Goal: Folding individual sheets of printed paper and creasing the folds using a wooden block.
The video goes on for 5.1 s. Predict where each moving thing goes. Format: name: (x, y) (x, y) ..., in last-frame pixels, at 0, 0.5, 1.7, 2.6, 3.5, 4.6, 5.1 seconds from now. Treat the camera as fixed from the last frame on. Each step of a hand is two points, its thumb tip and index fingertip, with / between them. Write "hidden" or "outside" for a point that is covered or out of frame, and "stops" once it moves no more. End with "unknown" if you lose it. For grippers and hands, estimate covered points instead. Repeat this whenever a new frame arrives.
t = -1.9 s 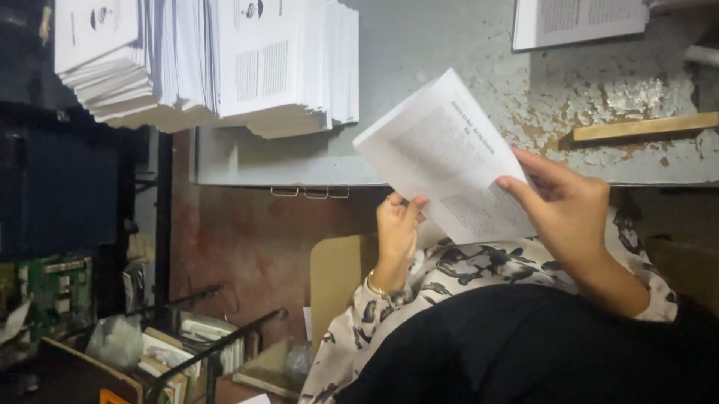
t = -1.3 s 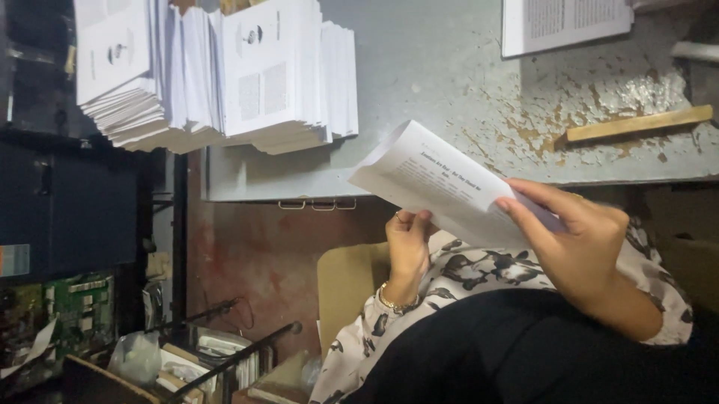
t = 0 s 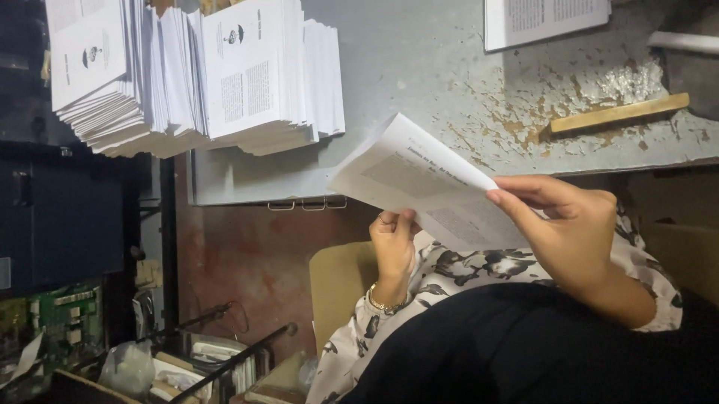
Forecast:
right hand: (488, 195)/(496, 178) (490, 197)/(499, 184) (482, 205)/(503, 183) (485, 197)/(502, 183) (485, 186)/(506, 166) (495, 189)/(509, 177) (500, 191)/(507, 179)

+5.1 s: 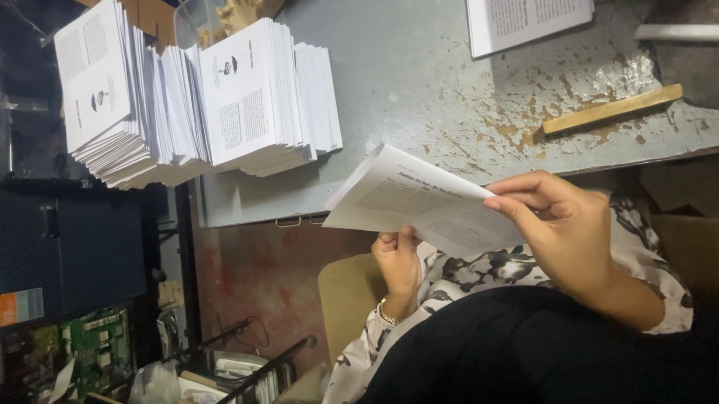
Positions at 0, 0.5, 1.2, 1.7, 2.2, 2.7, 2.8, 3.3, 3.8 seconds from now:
printed paper sheet: (420, 202) (420, 207) (418, 209) (437, 157) (429, 126) stops
left hand: (406, 228)/(406, 240) (408, 229)/(412, 237) (407, 226)/(410, 232) (406, 197)/(405, 206) (398, 150)/(386, 138) (395, 152)/(391, 145) (395, 151)/(388, 143) (393, 146)/(383, 142) (392, 142)/(372, 126)
right hand: (487, 200)/(493, 187) (489, 202)/(493, 193) (484, 204)/(491, 197) (493, 148)/(489, 147) (472, 123)/(471, 122) (472, 120)/(470, 120) (473, 119)/(470, 120) (468, 121)/(471, 117) (463, 119)/(490, 85)

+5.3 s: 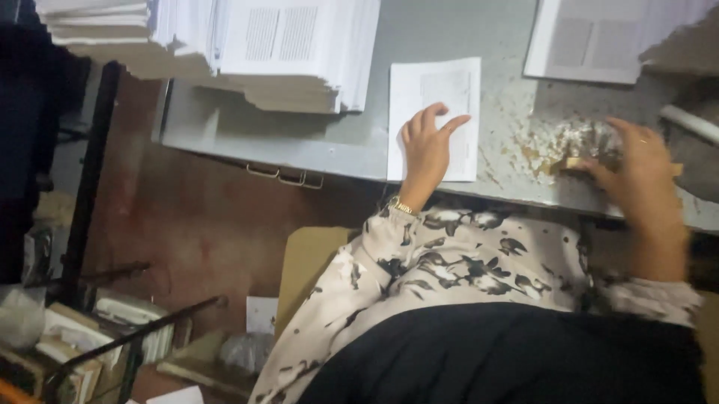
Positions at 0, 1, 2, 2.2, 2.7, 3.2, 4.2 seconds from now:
printed paper sheet: (435, 118) (433, 126) (433, 146) (433, 144) (429, 141) (462, 184) (462, 163)
wooden block: (620, 167) (516, 190) (512, 112) (517, 83) (557, 189) (597, 166) (597, 166)
left hand: (442, 137)/(468, 119) (449, 133)/(462, 122) (448, 151)/(444, 116) (450, 150)/(445, 117) (463, 160)/(451, 123) (445, 194)/(435, 179) (404, 157)/(396, 130)
right hand: (581, 165)/(605, 121) (500, 198)/(478, 194) (494, 117)/(473, 102) (498, 71)/(483, 67) (520, 182)/(516, 188) (504, 191)/(537, 132) (556, 174)/(546, 164)

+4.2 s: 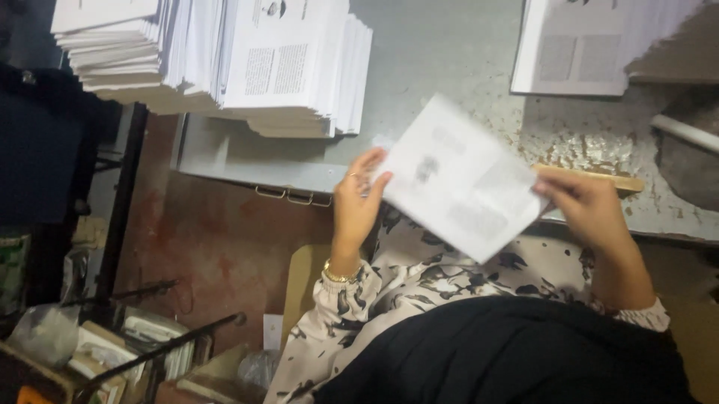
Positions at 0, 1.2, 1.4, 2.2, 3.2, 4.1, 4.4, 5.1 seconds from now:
printed paper sheet: (458, 177) (551, 41) stops
printed paper sheet: (277, 45) (277, 45) (277, 45) (277, 45) (277, 45) (272, 60) (259, 78) (363, 208)
left hand: (389, 175)/(380, 150) (280, 108)/(276, 100) (316, 81)/(292, 70) (291, 85)/(301, 95) (313, 97)/(303, 88) (303, 91)/(305, 93) (252, 124)/(249, 114) (260, 214)/(274, 201)
right hand: (539, 187)/(529, 178) (509, 166)/(531, 140) (525, 166)/(533, 151) (525, 171)/(534, 157) (531, 173)/(541, 161) (530, 170)/(540, 157) (530, 173)/(549, 153) (529, 171)/(562, 139)

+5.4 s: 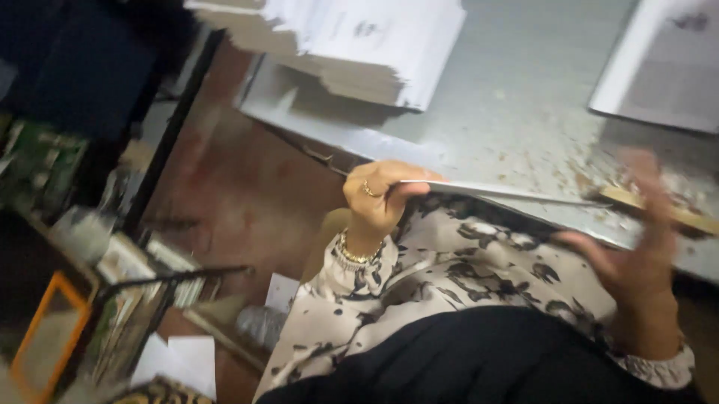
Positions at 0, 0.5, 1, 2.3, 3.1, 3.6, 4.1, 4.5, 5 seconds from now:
printed paper sheet: (506, 193) (646, 61) (545, 188) (662, 54) stops
printed paper sheet: (371, 20) (371, 20) (371, 20) (371, 20) (370, 3) (498, 129) (563, 192) (551, 190) (550, 149)
left hand: (422, 186)/(426, 178) (430, 148)/(420, 118) (475, 167)/(496, 170) (407, 30)/(380, 18) (360, 32)/(318, 13) (408, 127)/(402, 120) (458, 180)/(462, 187) (448, 210)/(459, 213) (423, 154)/(437, 131)
right hand: (558, 233)/(633, 175) (673, 127)/(680, 116) (607, 150)/(615, 149) (591, 177)/(600, 169) (596, 179)/(600, 171) (629, 198)/(654, 163) (636, 211)/(654, 214) (641, 277)/(658, 243) (606, 207)/(600, 205)

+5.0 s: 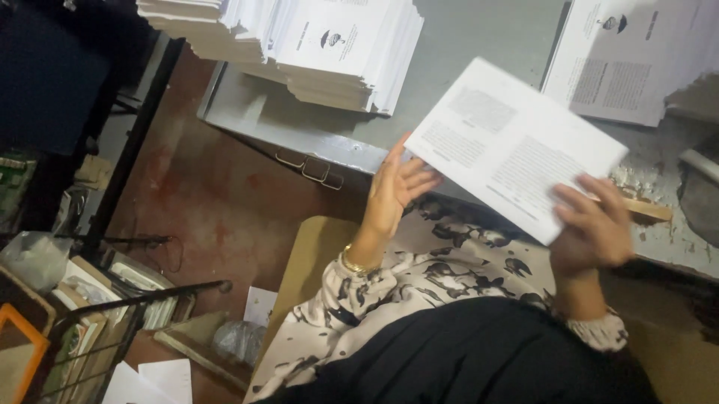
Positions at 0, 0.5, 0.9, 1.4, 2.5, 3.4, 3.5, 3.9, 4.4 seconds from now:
printed paper sheet: (515, 149) (478, 136) (476, 139) (472, 145) (488, 167) (492, 169) (494, 168) (488, 166) (489, 172)
wooden block: (635, 204) (635, 204) (635, 204) (630, 206) (653, 199) stops
left hand: (394, 157)/(407, 134) (428, 162)/(406, 144) (432, 165)/(411, 156) (435, 185)/(415, 189) (450, 180)/(431, 165) (450, 179)/(435, 168) (451, 181)/(439, 170) (442, 178)/(426, 167) (433, 182)/(434, 174)
right hand: (568, 201)/(563, 200) (488, 191)/(494, 183) (491, 191)/(495, 182) (582, 194)/(575, 194) (453, 216)/(452, 181) (512, 180)/(515, 154) (533, 173)/(539, 144) (531, 171)/(542, 142) (501, 184)/(538, 144)

